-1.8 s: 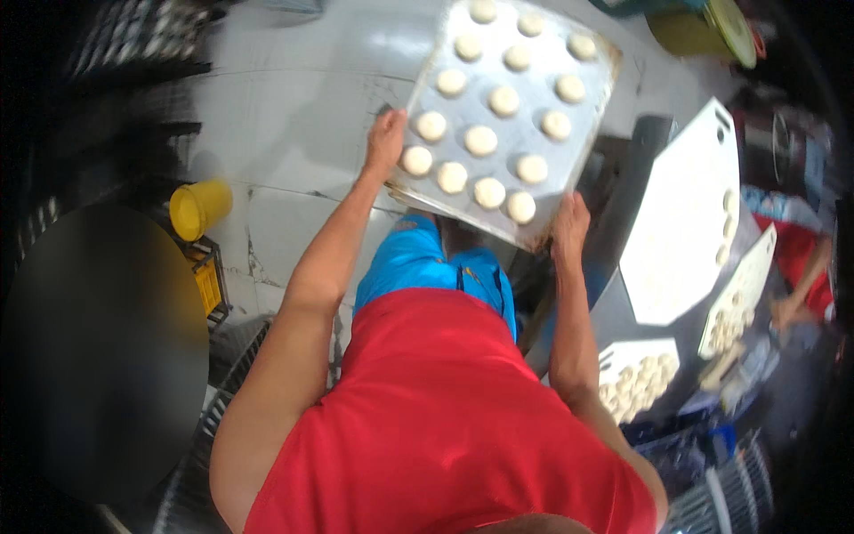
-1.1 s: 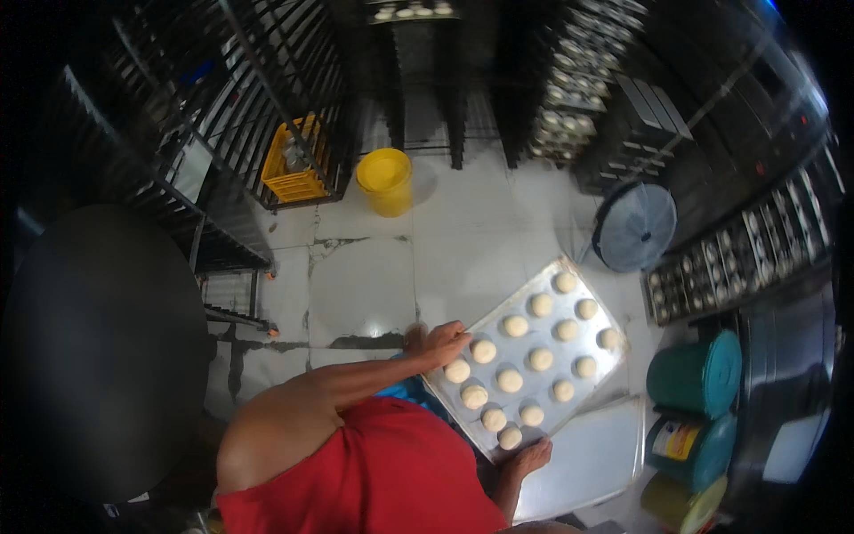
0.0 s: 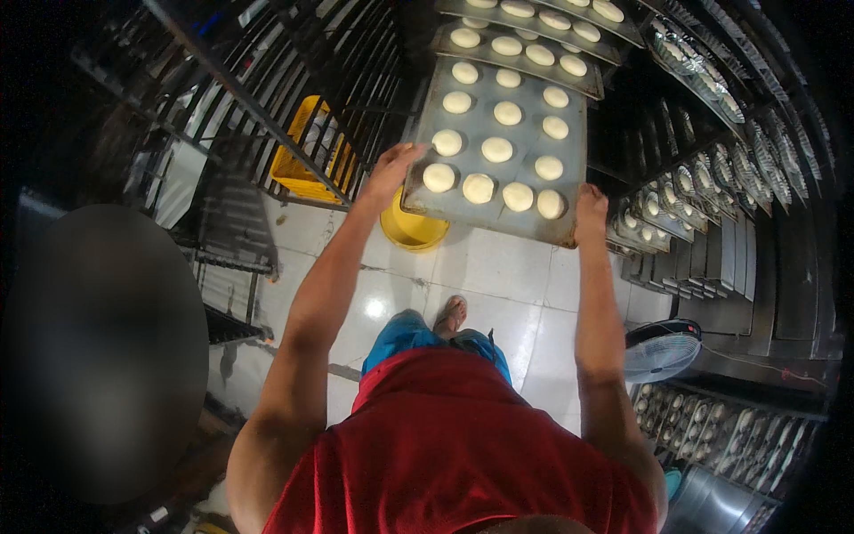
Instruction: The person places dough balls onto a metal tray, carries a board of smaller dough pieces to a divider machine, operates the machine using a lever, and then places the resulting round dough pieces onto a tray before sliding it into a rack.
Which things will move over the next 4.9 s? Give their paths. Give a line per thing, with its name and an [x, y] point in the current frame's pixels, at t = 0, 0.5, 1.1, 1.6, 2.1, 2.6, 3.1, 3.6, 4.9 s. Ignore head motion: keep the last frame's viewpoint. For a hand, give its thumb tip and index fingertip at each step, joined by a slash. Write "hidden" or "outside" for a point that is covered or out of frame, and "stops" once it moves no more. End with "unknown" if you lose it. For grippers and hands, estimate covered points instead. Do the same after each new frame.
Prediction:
metal baking tray of dough balls: [502, 144] [512, 91] [512, 91] hidden hidden hidden hidden hidden hidden
white octagonal dough board: outside outside outside outside outside outside outside outside [245, 514]
left hand: [414, 148]/[421, 151] [452, 106]/[460, 115] [482, 60]/[490, 66] [433, 417]/[442, 416] [415, 514]/[419, 511] outside outside outside outside/[271, 532]
right hand: [583, 185]/[577, 186] [608, 167]/[598, 168] [485, 358]/[483, 363] [388, 458]/[385, 455] outside outside outside outside [215, 474]/[216, 470]

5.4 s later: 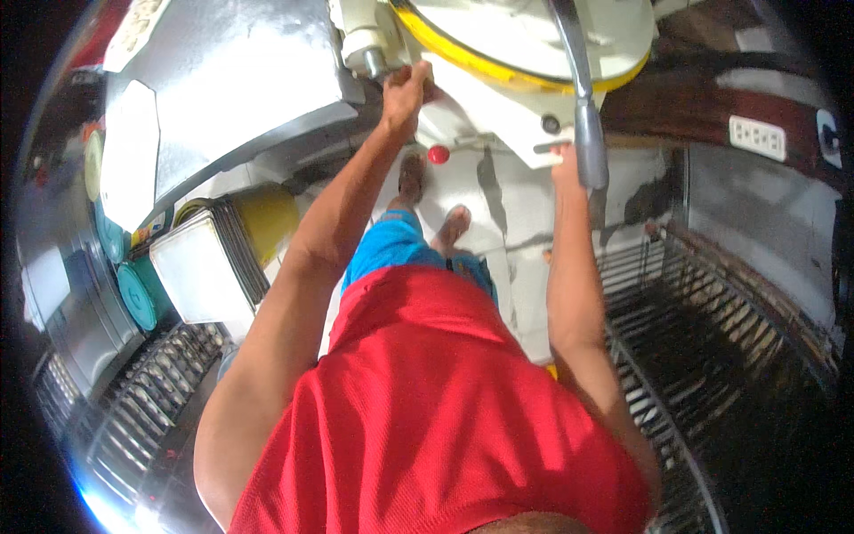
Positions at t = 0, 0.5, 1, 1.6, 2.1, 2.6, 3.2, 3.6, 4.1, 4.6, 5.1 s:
white octagonal dough board: [500, 96] [517, 105] stops
long chrome press lever: hidden hidden hidden hidden hidden [808, 182] [673, 113] [703, 97] [764, 184] [768, 171] [766, 181]
short gray-handled metal lever: [584, 113] [584, 113] [584, 113] [584, 113] [567, 89] [594, 76] [588, 86] stops
lever with red ball knob: [438, 155] [438, 155] [438, 155] [438, 155] [438, 155] [438, 155] [450, 141] [417, 145] [375, 161] stops
left hand: [424, 62]/[431, 75] outside unknown

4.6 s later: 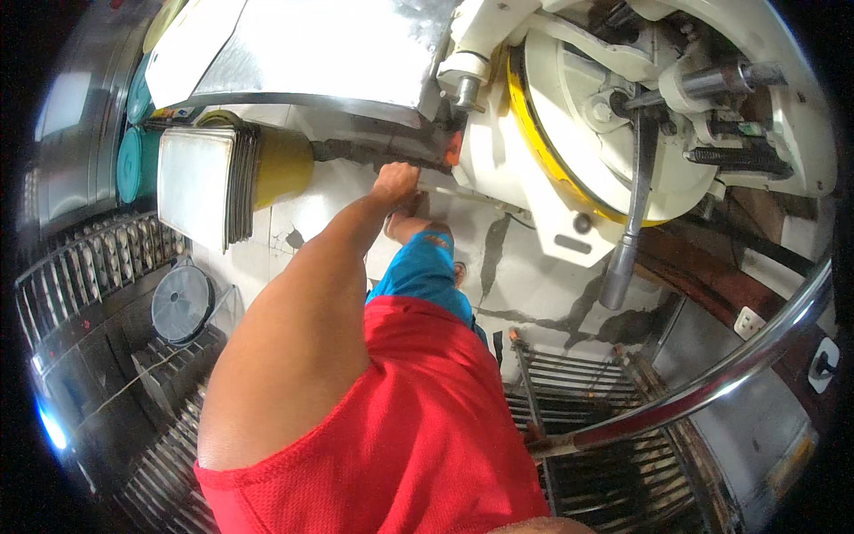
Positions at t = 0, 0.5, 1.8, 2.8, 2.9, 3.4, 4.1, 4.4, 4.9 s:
long chrome press lever: [747, 363] [741, 372] [732, 387] [562, 190] [563, 193] [603, 243] [632, 298] [683, 316] [694, 255]
lever with red ball knob: [400, 178] [400, 177] [395, 178] [383, 171] [383, 171] [386, 169] [385, 169] [388, 173] [397, 176]
left hand: [411, 181]/[409, 181] [412, 182]/[410, 180] [406, 182]/[406, 178] [396, 176]/[396, 169] [396, 175]/[396, 168] [396, 176]/[396, 167] [402, 181]/[397, 171] [400, 179]/[397, 173] [411, 188]/[413, 175]
right hand: [516, 421]/[534, 416] [521, 422]/[537, 417] [511, 433]/[526, 429] [490, 425]/[508, 419] [490, 424]/[509, 418] [492, 424]/[511, 420] [493, 427]/[508, 423] [499, 431]/[513, 425] [503, 420]/[520, 419]

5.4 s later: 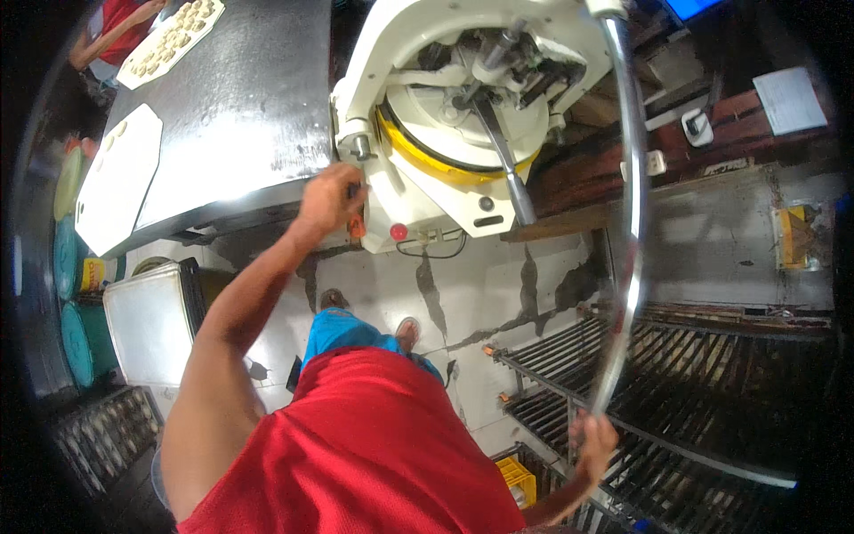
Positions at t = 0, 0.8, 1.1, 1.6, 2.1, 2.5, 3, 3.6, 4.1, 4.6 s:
white octagonal dough board: [460, 191] [460, 191] [460, 191] [457, 193] [458, 233] [423, 293] [248, 212] [172, 124] stops
left hand: [364, 190]/[357, 182] [311, 151]/[306, 150] [307, 148]/[302, 147] [317, 152]/[310, 152] [350, 203]/[371, 214] [321, 293]/[342, 291] [147, 255]/[164, 240] [121, 254]/[133, 253] [114, 208]/[109, 210] [102, 171]/[99, 179]
right hand: [590, 421]/[583, 422] [686, 86]/[684, 93] [667, 77]/[663, 86] [517, 221]/[501, 218] [535, 310]/[521, 311] [543, 356]/[529, 357] [374, 257]/[358, 262] [155, 203]/[158, 219] [136, 120]/[136, 122] [118, 138]/[119, 133]

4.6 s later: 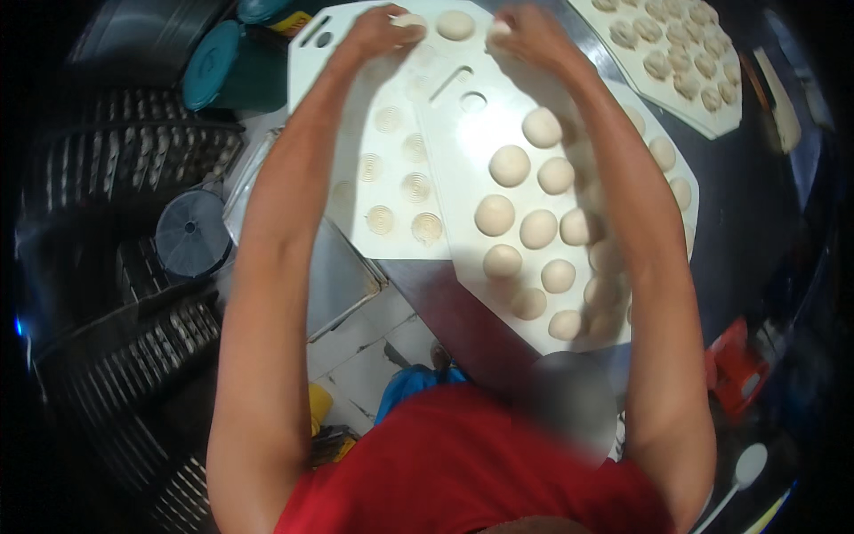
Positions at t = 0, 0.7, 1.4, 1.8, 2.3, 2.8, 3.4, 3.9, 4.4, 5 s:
round dough ball: [408, 24] [333, 199] [306, 312] [304, 313] [299, 319] stops
round dough ball: [499, 32] [380, 193] [308, 328] [317, 306] stops
round dough ball: [455, 25] [336, 224] [300, 315] [295, 316] [326, 290] stops
round dough ball: hidden hidden [323, 311] [328, 292] [354, 285] [343, 278] stops
left hand: [418, 29]/[403, 19] [483, 24]/[472, 10] [311, 309]/[308, 305] [303, 313]/[293, 301] [327, 288]/[324, 273] [336, 301]/[317, 278] [358, 312]/[332, 285] [518, 210]/[502, 183] [512, 252]/[508, 223] [292, 285]/[286, 280]
right hand: [491, 42]/[498, 28] [651, 109]/[654, 100] [323, 316]/[325, 297] [323, 299]/[328, 284] [350, 281]/[356, 262] [360, 278]/[347, 259] [409, 341]/[402, 321] [543, 228]/[554, 202] [577, 152]/[590, 146] [518, 143]/[537, 123]

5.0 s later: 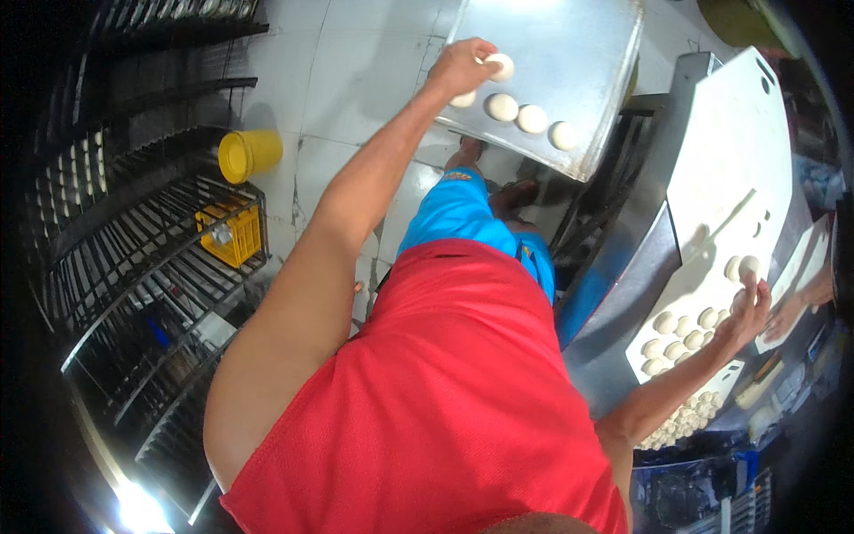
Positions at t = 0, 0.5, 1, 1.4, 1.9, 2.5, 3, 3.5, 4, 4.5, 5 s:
round dough ball: [499, 67] [475, 64] [475, 64] [475, 64] [475, 64] [475, 64] [475, 64] [475, 64] [475, 64] hidden hidden
round dough ball: [735, 268] [494, 27] [494, 20] stops
round dough ball: [478, 61] [446, 59] outside outside stops
round dough ball: [751, 268] [513, 28] [549, 53] outside stops
round dough ball: hidden hidden hidden hidden hidden hidden hidden [752, 288] [591, 62] stops
round dough ball: hidden hidden hidden hidden hidden [737, 268] [665, 170] [557, 82] [544, 82] [602, 30] [605, 32]
round dough ball: hidden hidden hidden hidden hidden [748, 292] [752, 301] [756, 314] [701, 190] [613, 88] [608, 5]
left hand: [499, 65]/[490, 52] [455, 63]/[449, 54] outside [497, 5]/outside [615, 66]/[623, 49] [734, 283]/[745, 262] [752, 292]/[752, 275] [574, 96]/[568, 83] [553, 86]/[546, 72] [605, 33]/[604, 16] [604, 31]/[591, 19]
right hand: [752, 275]/[756, 277] [496, 27]/[508, 25] [548, 52]/[556, 51] outside [679, 132]/[694, 127] [738, 292]/[746, 289] [733, 326]/[732, 331] [755, 292]/[762, 288] [587, 58]/[599, 57] [614, 79]/[620, 79] outside/[618, 1]

